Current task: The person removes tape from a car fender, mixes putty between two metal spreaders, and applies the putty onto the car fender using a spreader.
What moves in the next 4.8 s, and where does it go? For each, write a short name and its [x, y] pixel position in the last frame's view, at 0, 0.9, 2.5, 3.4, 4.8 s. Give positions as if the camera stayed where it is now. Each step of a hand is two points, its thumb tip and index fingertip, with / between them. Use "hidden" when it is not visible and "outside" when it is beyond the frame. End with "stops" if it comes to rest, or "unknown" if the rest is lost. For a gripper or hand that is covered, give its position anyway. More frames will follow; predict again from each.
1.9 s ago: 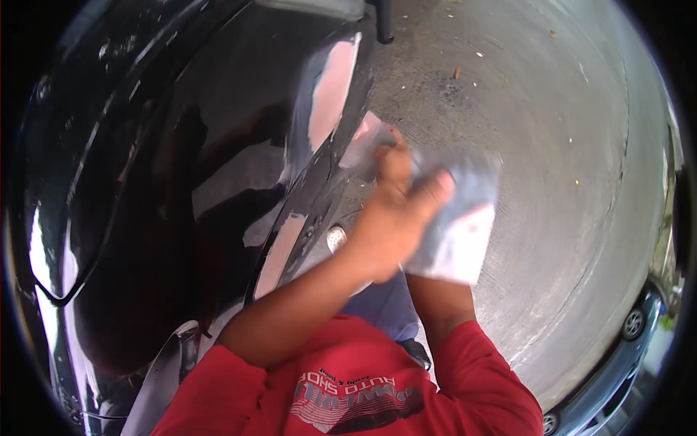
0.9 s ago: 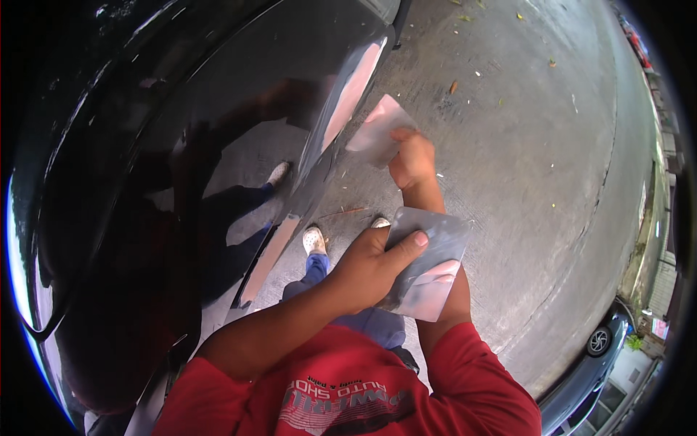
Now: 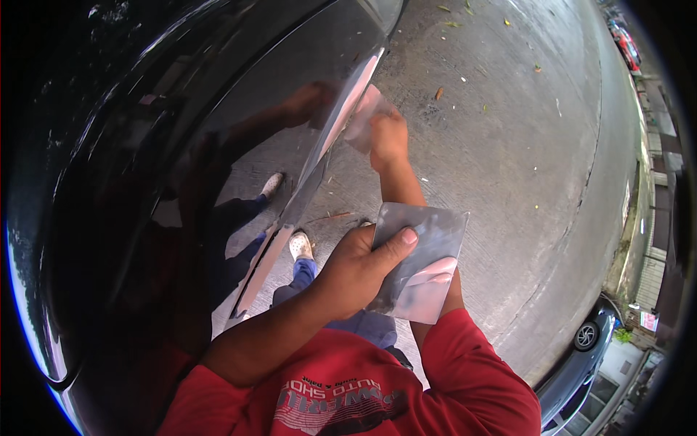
metal spreader with putty blob: [417, 262] [424, 263] [420, 270] [423, 266] [430, 283]
metal spreader with putty-coated edge: [365, 118] [359, 116] [380, 118] [374, 101] [362, 143]
left hand: [409, 226]/[425, 242] [413, 230]/[428, 233] [414, 230]/[430, 243] [412, 228]/[430, 237] [425, 243]/[442, 260]
right hand: [372, 117]/[370, 98] [362, 111]/[360, 92] [385, 113]/[383, 95] [376, 88]/[372, 71] [386, 149]/[378, 118]

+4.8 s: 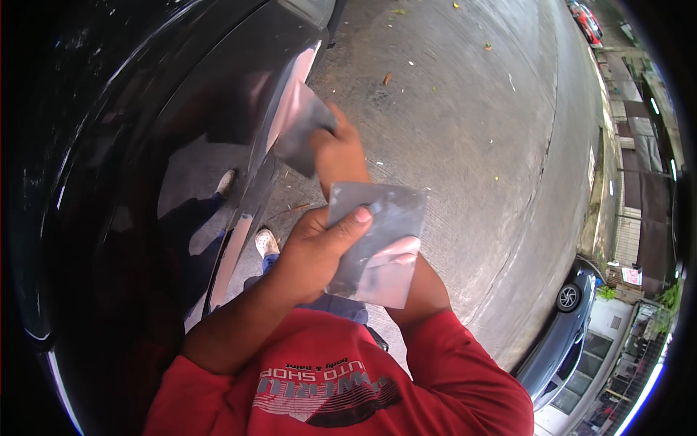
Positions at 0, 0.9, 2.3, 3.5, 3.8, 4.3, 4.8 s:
metal spreader with putty blob: [375, 244] [380, 208] [293, 251] [297, 252] [299, 251] [298, 231] [328, 208]
metal spreader with putty-coated edge: [302, 129] [403, 249] [318, 103] [302, 100] [295, 109] [343, 179] [358, 231]
left hand: [363, 206]/[385, 222] [366, 177]/[388, 185] [280, 232]/[288, 231] [285, 231]/[295, 232] [287, 230]/[297, 230] [285, 210]/[301, 210] [314, 188]/[338, 191]
right hand: [323, 130]/[314, 104] [392, 275]/[395, 263] [321, 104]/[321, 80] [301, 98]/[306, 75] [292, 113]/[297, 84] [356, 215]/[348, 175] [357, 256]/[351, 237]

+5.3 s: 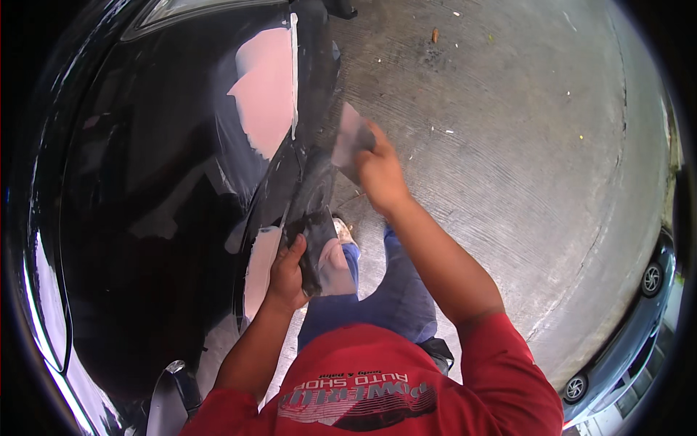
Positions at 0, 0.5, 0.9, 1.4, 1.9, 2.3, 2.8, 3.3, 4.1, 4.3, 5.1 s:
metal spreader with putty blob: [321, 254] [316, 274] [311, 278] [311, 279] [313, 274] [312, 257] [342, 223] [342, 221] [322, 272] stops
metal spreader with putty-coated edge: [354, 144] [313, 104] [306, 104] [300, 106] [268, 131] [309, 163] [373, 292] [394, 228] [319, 107] [315, 105] [297, 104]
left hand: [296, 230]/[319, 226] [296, 256]/[314, 246] [292, 259]/[313, 253] [292, 260]/[310, 252] [293, 255]/[315, 248] [290, 239]/[311, 231] [314, 199]/[349, 195] [327, 195]/[343, 190] [310, 254]/[321, 254] stops
right hand: [361, 155]/[353, 122] [307, 105]/[300, 82] [298, 98]/[296, 77] [292, 103]/[287, 80] [261, 137]/[256, 104] [320, 191]/[307, 135] [375, 319]/[356, 308] [402, 272]/[378, 244] [320, 111]/[313, 83] [311, 104]/[303, 81] [290, 113]/[299, 79]

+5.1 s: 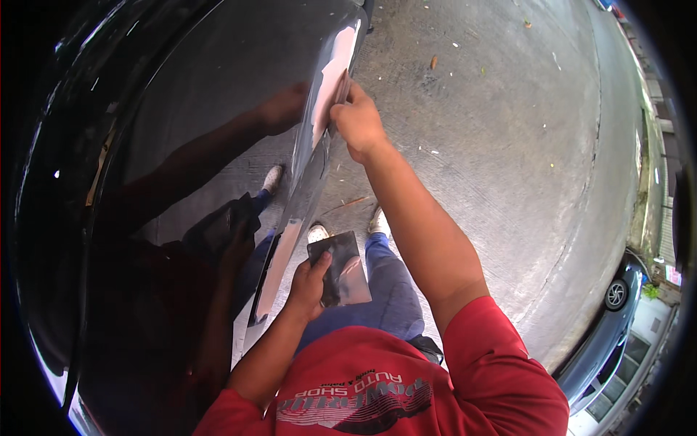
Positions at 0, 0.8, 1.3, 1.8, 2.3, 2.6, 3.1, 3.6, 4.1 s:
metal spreader with putty-coated edge: [340, 100] [326, 131] [363, 117] [347, 102] [341, 98] [340, 99] [329, 119] [334, 156] [361, 114]
right hand: [336, 106]/[343, 78] [327, 149]/[329, 104] [363, 116]/[359, 90] [343, 105]/[340, 75] [336, 106]/[337, 76] [334, 108]/[332, 75] [327, 127]/[330, 84] [344, 175]/[330, 132] [363, 115]/[355, 90]

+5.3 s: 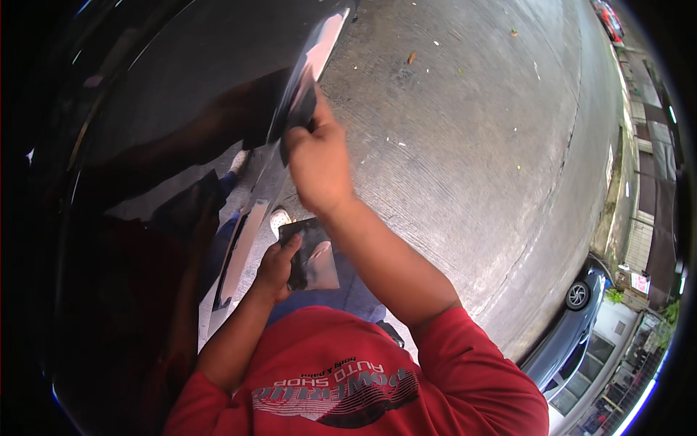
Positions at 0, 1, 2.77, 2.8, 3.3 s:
metal spreader with putty blob: [309, 255] [305, 254] [358, 234] [366, 232] [462, 272]
metal spreader with putty-coated edge: [300, 112] [340, 61] [428, 291] [432, 288] [501, 258]
left hand: [298, 233]/[308, 233] [291, 233]/[303, 234] [340, 211]/[357, 203] [348, 212]/[369, 204] [451, 260]/[462, 239]
right hand: [295, 129]/[307, 84] [339, 54]/[333, 30] [435, 302]/[432, 310] [435, 305]/[433, 314] [486, 276]/[496, 278]

